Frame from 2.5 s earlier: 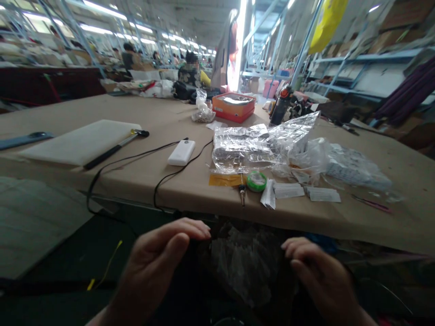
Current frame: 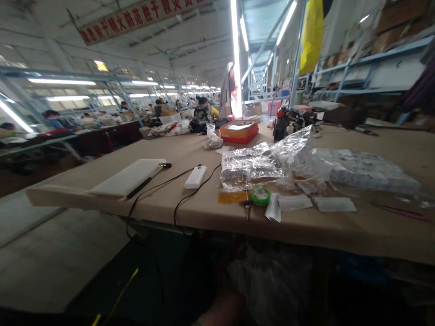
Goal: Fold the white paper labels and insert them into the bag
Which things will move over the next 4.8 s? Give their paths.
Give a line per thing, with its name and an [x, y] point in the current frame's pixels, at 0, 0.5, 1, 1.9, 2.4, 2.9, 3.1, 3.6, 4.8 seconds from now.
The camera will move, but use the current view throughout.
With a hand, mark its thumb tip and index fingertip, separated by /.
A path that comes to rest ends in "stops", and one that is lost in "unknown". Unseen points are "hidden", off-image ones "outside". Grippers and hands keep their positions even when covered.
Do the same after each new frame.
white paper label: hidden hidden [268, 204] [273, 211] [277, 227] [274, 258] [271, 260] [276, 255] hidden
white paper label: hidden hidden hidden hidden hidden [292, 199] [292, 199] [287, 230] [271, 257]

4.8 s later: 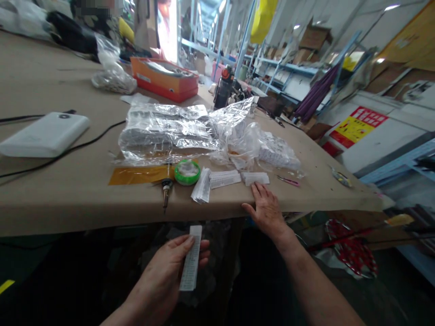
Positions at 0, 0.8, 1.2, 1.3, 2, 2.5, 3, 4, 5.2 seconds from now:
white paper label: [257, 178] [245, 203] [174, 260] [172, 262] [170, 259] [172, 285] [165, 301] [152, 289] [155, 234]
left hand: [200, 240]/[201, 238] [197, 241]/[200, 239] [187, 243]/[186, 241] [186, 243]/[184, 242] [185, 243]/[185, 245] [192, 253]/[198, 257] [193, 270]/[196, 285] [183, 259]/[182, 273] [160, 224]/[166, 227]
right hand: [244, 203]/[252, 185] [248, 215]/[241, 210] [186, 275]/[174, 270] [185, 277]/[174, 272] [175, 293]/[172, 275] [187, 246]/[191, 249] [190, 276]/[174, 260] [175, 260]/[171, 235] [168, 221]/[168, 226]

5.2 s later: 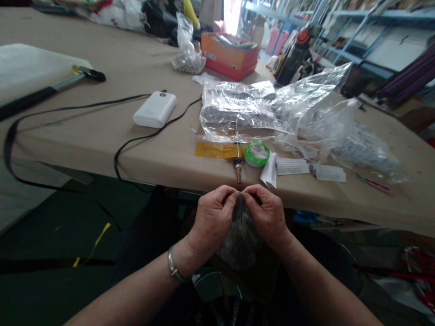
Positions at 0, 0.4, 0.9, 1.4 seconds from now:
left hand: [238, 195]/[242, 199] [238, 193]/[241, 197] [237, 190]/[240, 195] [229, 207]/[233, 201]
right hand: [244, 195]/[242, 198] [245, 193]/[242, 196] [244, 190]/[242, 193] [275, 193]/[276, 179]

